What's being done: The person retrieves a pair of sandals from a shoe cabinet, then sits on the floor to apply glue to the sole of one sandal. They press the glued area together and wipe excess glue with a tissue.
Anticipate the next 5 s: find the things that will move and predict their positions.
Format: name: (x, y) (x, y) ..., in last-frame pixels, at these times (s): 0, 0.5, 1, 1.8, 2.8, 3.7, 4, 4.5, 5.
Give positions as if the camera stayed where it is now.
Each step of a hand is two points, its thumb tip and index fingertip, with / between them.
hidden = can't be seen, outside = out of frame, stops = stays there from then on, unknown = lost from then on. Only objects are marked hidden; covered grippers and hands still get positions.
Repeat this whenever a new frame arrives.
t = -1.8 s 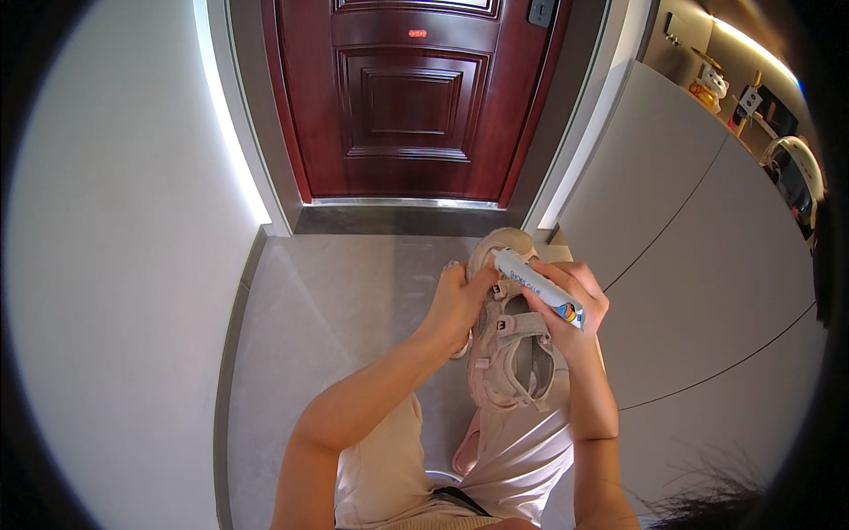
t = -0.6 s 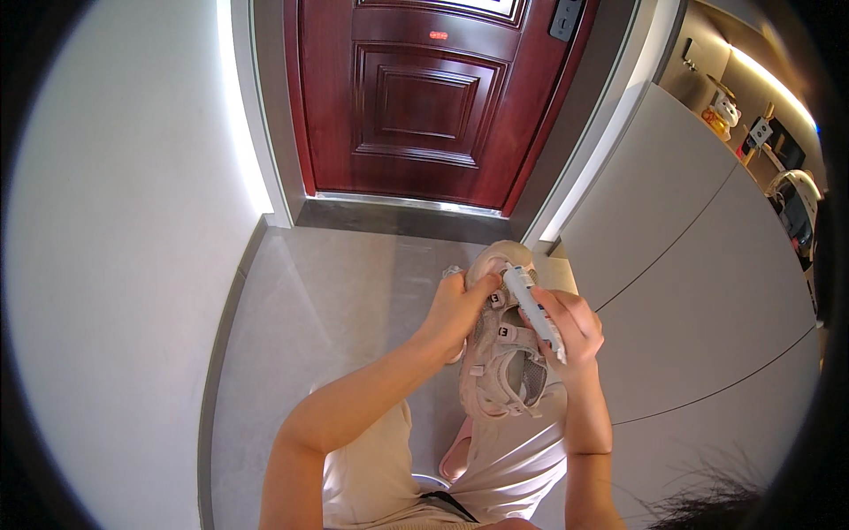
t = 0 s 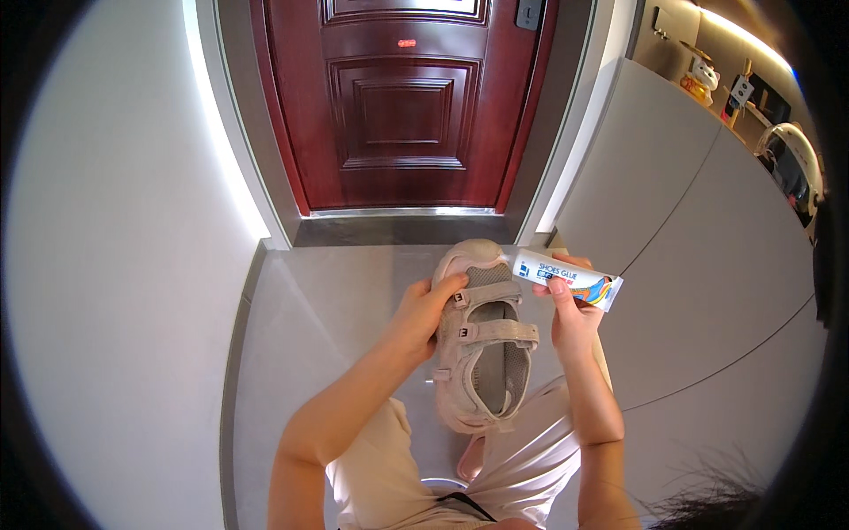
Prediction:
beige and pink sandal: (480, 334) (472, 323) (482, 329) (481, 331) (481, 331) (474, 327) (465, 338) (473, 339) (496, 311)
white shoe glue tube: (564, 278) (506, 314) (522, 287) (512, 290) (576, 254) (547, 266) (547, 265) (535, 262) (558, 253)
left hand: (461, 272)/(468, 280) (456, 269)/(453, 278) (464, 273)/(463, 278) (469, 274)/(470, 278) (467, 267)/(465, 270) (471, 268)/(468, 271) (473, 281)/(468, 287) (491, 287)/(493, 288) (427, 299)/(444, 314)
right hand: (553, 277)/(559, 254) (498, 319)/(508, 293) (505, 295)/(517, 268) (497, 296)/(508, 271) (579, 251)/(570, 234) (639, 309)/(547, 235) (568, 288)/(554, 239) (519, 306)/(518, 268) (528, 292)/(536, 267)

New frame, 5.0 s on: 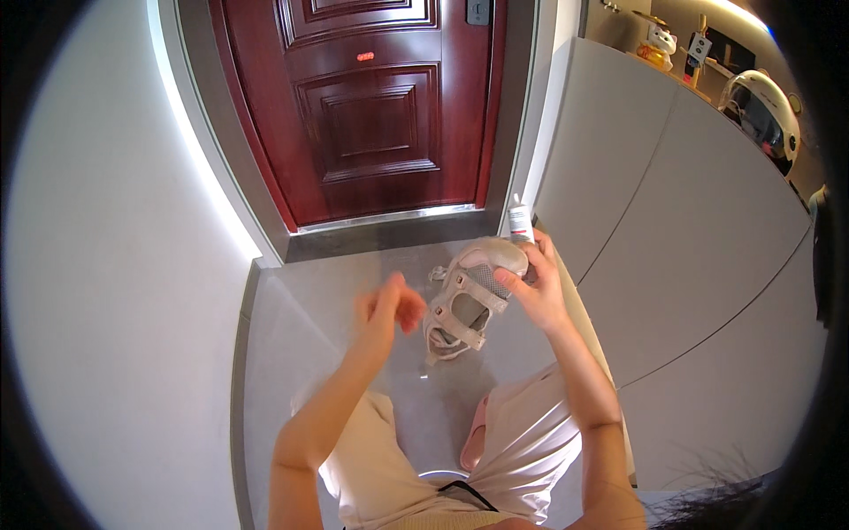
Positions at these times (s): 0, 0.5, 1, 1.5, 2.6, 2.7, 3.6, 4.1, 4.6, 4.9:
beige and pink sandal: (471, 294) (470, 285) (447, 295) (445, 301) (433, 305) (433, 305) (436, 311) (439, 311) (423, 310) (410, 308)
white shoe glue tube: (523, 232) (539, 232) (534, 237) (527, 242) (523, 247) (522, 247) (515, 245) (518, 247) (502, 251) (531, 245)
left hand: (402, 289)/(421, 303) (464, 298)/(478, 269) (463, 324)/(468, 290) (456, 325)/(459, 298) (463, 306)/(461, 293) (470, 309)/(464, 296) (474, 311)/(472, 292) (468, 315)/(465, 290) (441, 304)/(440, 291) (412, 292)/(416, 291)
right hand: (498, 272)/(505, 248) (517, 282)/(518, 249) (533, 277)/(522, 263) (521, 287)/(518, 272) (508, 316)/(509, 272) (505, 316)/(505, 272) (516, 290)/(508, 278) (515, 296)/(513, 279) (503, 285)/(495, 268) (534, 278)/(522, 267)

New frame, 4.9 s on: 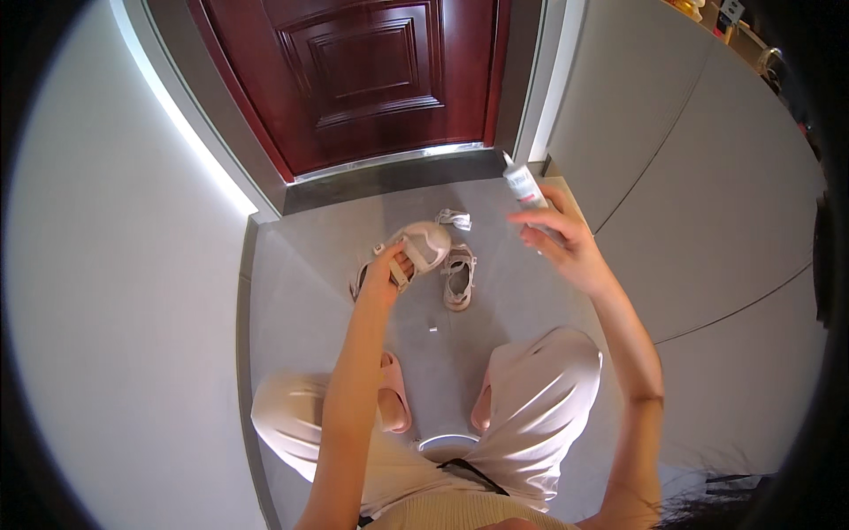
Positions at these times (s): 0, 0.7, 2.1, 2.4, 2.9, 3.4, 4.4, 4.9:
beige and pink sandal: (405, 258) (403, 299) (393, 296) stops
beige and pink sandal: (459, 277) (459, 277) (456, 188) (486, 231) (474, 285) (472, 276) (486, 268) (493, 272)
white shoe glue tube: (527, 193) (542, 225) (582, 160) (583, 178) (549, 174) (550, 194) (531, 189) (542, 188)
left hand: (401, 243)/(406, 243) (410, 286)/(412, 289) (498, 222)/(478, 234) (441, 267)/(431, 255) (471, 231)/(486, 226) (451, 219)/(460, 223) (440, 217)/(477, 210) (461, 220)/(492, 217)
right hand: (531, 234)/(515, 220) (540, 251)/(534, 239) (536, 187)/(592, 134) (537, 222)/(586, 135) (514, 227)/(534, 138) (574, 181)/(540, 175) (560, 202)/(558, 191) (571, 201)/(564, 187)

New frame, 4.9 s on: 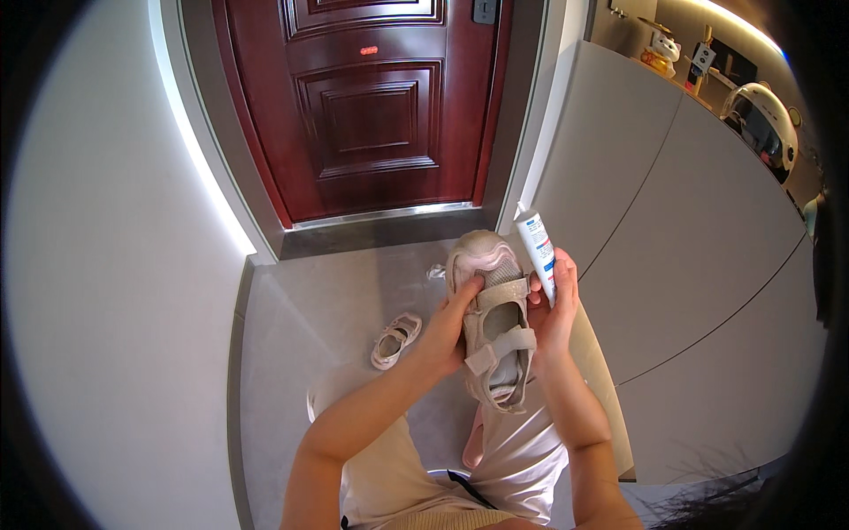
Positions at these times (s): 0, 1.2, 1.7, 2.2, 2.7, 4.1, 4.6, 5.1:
beige and pink sandal: (492, 321) (472, 336) stops
white shoe glue tube: (539, 253) (519, 290) (517, 294) (519, 291) (516, 293) (498, 317) (496, 322) (497, 325)
left hand: (475, 277)/(498, 275) (474, 299)/(461, 266) (473, 301)/(461, 267) (471, 302)/(461, 269) (470, 302)/(461, 270) (470, 299)/(460, 269) stops
right hand: (561, 263)/(555, 252) (523, 298)/(538, 274) (520, 301)/(533, 277) (520, 298)/(536, 276) (518, 300)/(533, 279) (505, 333)/(521, 328) (500, 340)/(516, 335) (492, 348)/(511, 343)

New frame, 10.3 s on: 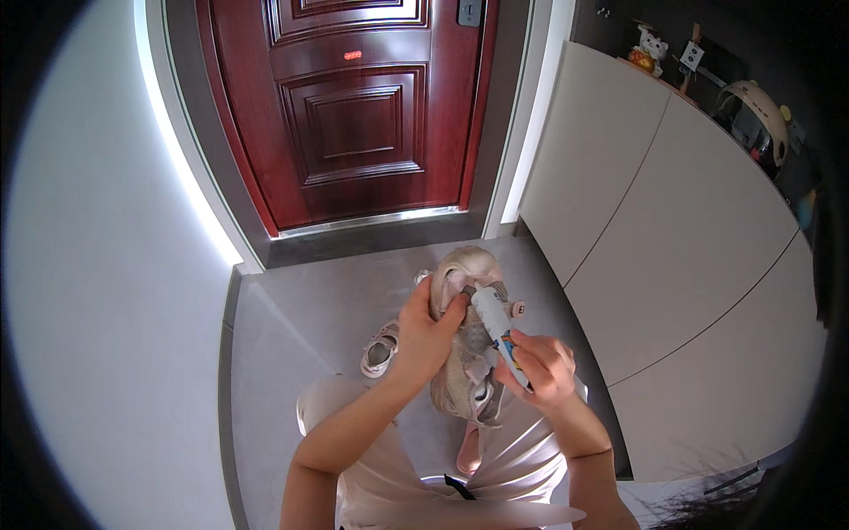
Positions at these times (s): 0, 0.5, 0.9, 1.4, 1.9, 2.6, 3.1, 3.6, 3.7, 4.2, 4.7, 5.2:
beige and pink sandal: (467, 335) (467, 332) (467, 331) (465, 329) (464, 329) (465, 329) (465, 326) (464, 329) (464, 329) (464, 328) (464, 341) (442, 328)
white shoe glue tube: (499, 334) (501, 332) (485, 334) (480, 338) (489, 337) (489, 343) (483, 347) (482, 348) (486, 344) (515, 336) (548, 264) (543, 285)
left hand: (463, 296)/(456, 283) (460, 296)/(453, 282) (459, 294)/(450, 272) (458, 297)/(443, 264) (458, 294)/(444, 264) (460, 295)/(443, 262) (458, 296)/(442, 261) (465, 292)/(445, 262) (464, 292)/(445, 261) (459, 292)/(438, 261) (459, 291)/(460, 282) (422, 275)/(435, 278)
right hand: (499, 354)/(517, 352) (495, 357)/(517, 352) (481, 362)/(502, 353) (475, 365)/(498, 358) (481, 366)/(503, 358) (484, 364)/(510, 363) (480, 369)/(502, 366) (491, 365)/(509, 365) (492, 364)/(511, 365) (515, 349)/(551, 336) (543, 291)/(545, 274) (517, 294)/(522, 285)

